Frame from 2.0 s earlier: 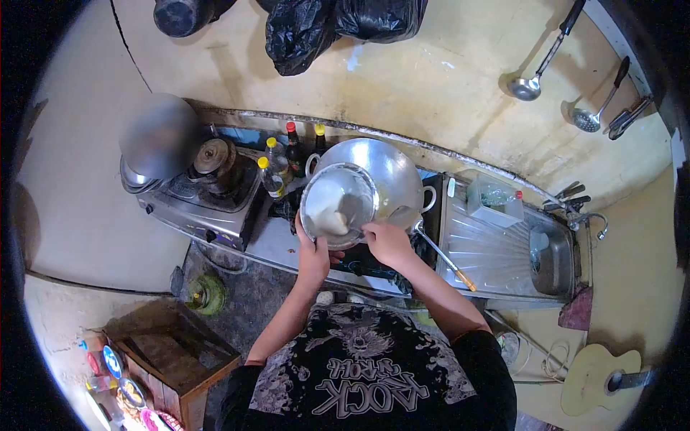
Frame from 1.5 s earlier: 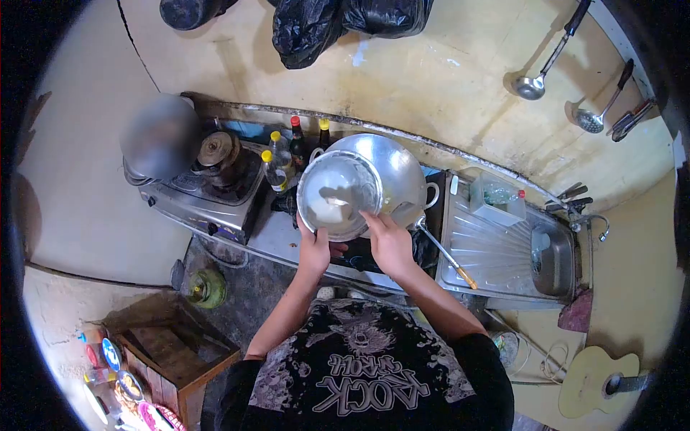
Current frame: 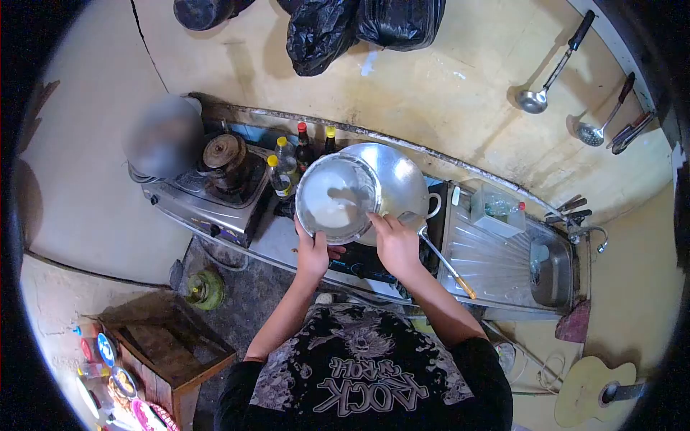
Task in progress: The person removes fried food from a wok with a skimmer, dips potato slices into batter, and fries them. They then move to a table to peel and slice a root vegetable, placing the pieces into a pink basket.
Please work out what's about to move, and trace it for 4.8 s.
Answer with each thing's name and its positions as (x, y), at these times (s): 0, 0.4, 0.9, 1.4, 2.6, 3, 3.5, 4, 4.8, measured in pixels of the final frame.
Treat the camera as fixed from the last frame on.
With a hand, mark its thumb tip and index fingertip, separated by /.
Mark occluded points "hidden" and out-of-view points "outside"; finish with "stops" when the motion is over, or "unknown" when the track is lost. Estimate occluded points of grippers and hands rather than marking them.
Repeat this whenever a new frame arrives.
metal batter bowl: (337, 198) (343, 200) (344, 202) (338, 203) (302, 190) (301, 191) (328, 198) (348, 221) (277, 395)
metal spoon: (351, 204) (361, 200) (351, 220) (352, 225) (392, 206) (400, 208) (404, 200) (364, 226) (293, 388)
battered potato slice: hidden hidden (337, 223) (335, 226) (380, 201) (379, 207) (379, 207) hidden hidden
left hand: (320, 228)/(301, 209) (323, 232)/(302, 211) (323, 235)/(302, 211) (321, 233)/(301, 214) (296, 218)/(289, 213) (295, 220)/(289, 215) (314, 223)/(310, 218) (329, 243)/(325, 234) (271, 404)/(269, 391)
right hand: (382, 230)/(374, 215) (388, 216)/(382, 207) (375, 222)/(370, 220) (381, 225)/(373, 225) (408, 209)/(404, 207) (408, 211)/(407, 212) (426, 215)/(419, 214) (381, 251)/(386, 233) (331, 423)/(329, 415)

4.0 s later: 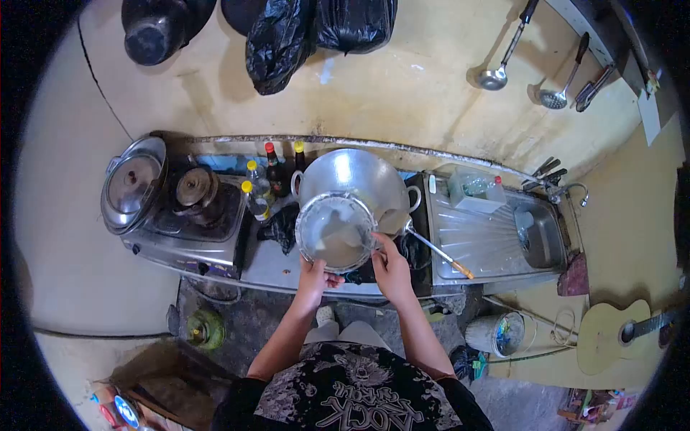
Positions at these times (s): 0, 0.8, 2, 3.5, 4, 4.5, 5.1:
metal batter bowl: (336, 232) (309, 410) hidden hidden hidden hidden hidden
metal spoon: (355, 234) (323, 404) hidden hidden hidden hidden hidden
left hand: (322, 258)/(315, 250) (306, 428)/(299, 416) unknown
right hand: (376, 254)/(377, 235) (369, 430)/(365, 424) outside outside outside outside outside

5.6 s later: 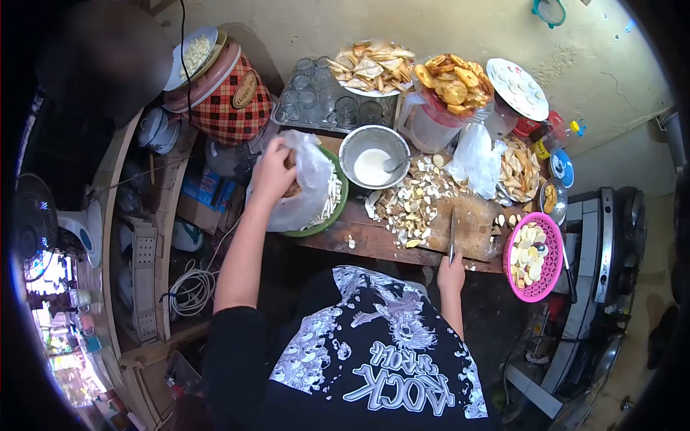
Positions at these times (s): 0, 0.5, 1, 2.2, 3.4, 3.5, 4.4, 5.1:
kitchen knife: (452, 237) (454, 241) (477, 243) (494, 247) (497, 238) (493, 238) (477, 242) (483, 244)
brown root vegetable: (289, 162) (244, 168) (451, 213) (477, 224) (479, 222) (479, 222) (476, 222) (491, 214)
left hand: (295, 166)/(290, 155) (214, 174)/(226, 172) (436, 199)/(436, 203) (471, 237)/(484, 217) (472, 233)/(484, 215) (472, 233)/(484, 215) (472, 234)/(483, 213) (496, 227)/(490, 210)
right hand: (447, 257)/(456, 251) (452, 262)/(454, 259) (473, 265)/(470, 268) (498, 260)/(493, 265) (501, 248)/(495, 257) (498, 247)/(492, 256) (476, 255)/(472, 262) (485, 258)/(478, 264)

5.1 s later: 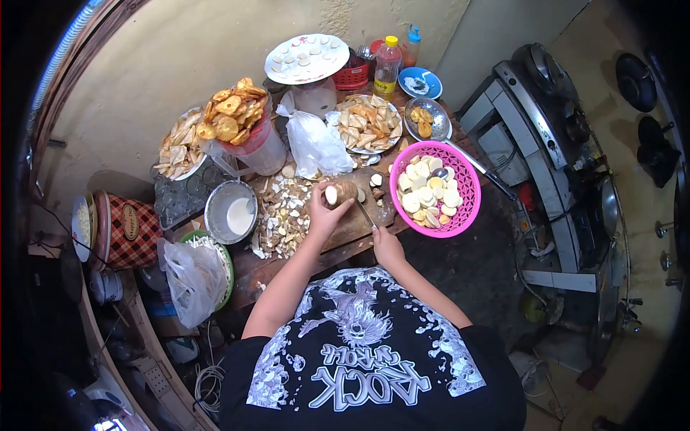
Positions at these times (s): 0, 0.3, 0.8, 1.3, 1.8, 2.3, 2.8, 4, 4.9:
kitchen knife: (367, 215) (366, 215) (365, 215) (362, 211) (359, 207) (354, 205) (358, 215) (363, 217) (343, 212)
brown root vegetable: (340, 193) (333, 209) stops
left hand: (352, 201)/(337, 189) (331, 222)/(322, 203) (341, 212)/(330, 190) (343, 211)/(333, 191) (346, 211)/(332, 189) (344, 213)/(335, 190) (344, 212)/(333, 190) (341, 216)/(329, 189) unknown
right hand: (375, 228)/(378, 234) (374, 228)/(376, 235) (373, 230)/(374, 237) (374, 225)/(377, 233) (369, 221)/(372, 227) (358, 215)/(363, 221) (366, 231)/(373, 236) (371, 231)/(373, 234) (353, 219)/(360, 228)

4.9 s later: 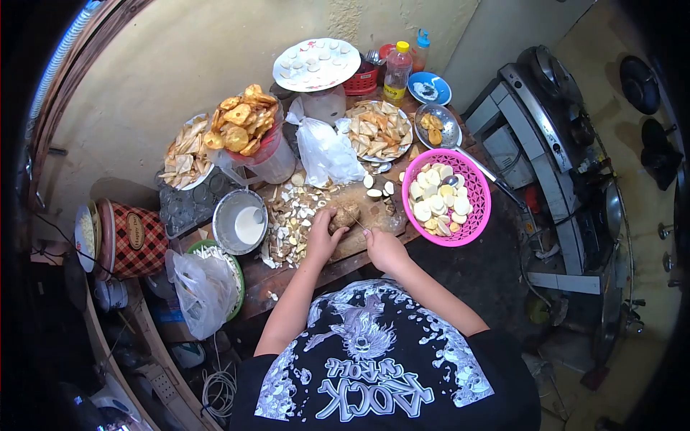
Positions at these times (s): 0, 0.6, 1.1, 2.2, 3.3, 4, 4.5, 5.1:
brown root vegetable: (346, 214) (343, 214) hidden hidden (343, 216) (343, 216) (335, 229) (325, 228)
right hand: (367, 230)/(373, 239) (358, 227)/(363, 238) (365, 233)/(370, 238) (363, 247)/(371, 248) (356, 246)/(363, 247) (356, 245)/(363, 247) (363, 250)/(369, 248) (369, 250)/(376, 247)

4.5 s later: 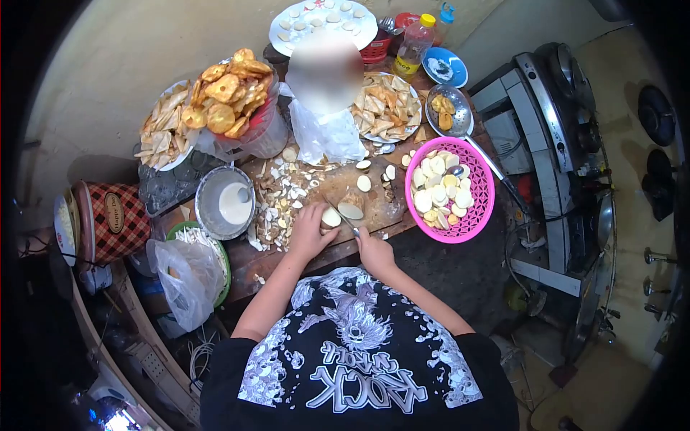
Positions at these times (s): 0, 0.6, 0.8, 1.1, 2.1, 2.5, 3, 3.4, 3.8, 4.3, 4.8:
kitchen knife: (346, 220) (356, 217) (344, 227) (316, 249) (275, 260) (293, 245) (326, 211) (349, 195) (344, 204) (343, 193) (351, 197)
brown root vegetable: (330, 219) (321, 221) (326, 223) (327, 223) (290, 241) (306, 228) (329, 215) (349, 205) (348, 206) (340, 211) (347, 216)
left hand: (338, 230)/(327, 205) (310, 205)/(326, 208) (312, 202)/(338, 206) (310, 206)/(336, 202) (274, 245)/(290, 219) (291, 237)/(301, 211) (320, 220)/(324, 196) (338, 207)/(343, 182) (338, 210)/(342, 180) (332, 212)/(331, 188) (330, 212)/(335, 193)
right hand: (357, 239)/(364, 236) (368, 247)/(375, 244) (358, 251)/(372, 226) (339, 265)/(351, 227) (299, 285)/(312, 252) (312, 273)/(329, 238) (347, 239)/(356, 210) (372, 222)/(375, 196) (373, 223)/(375, 197) (363, 219)/(361, 197) (369, 221)/(361, 199)

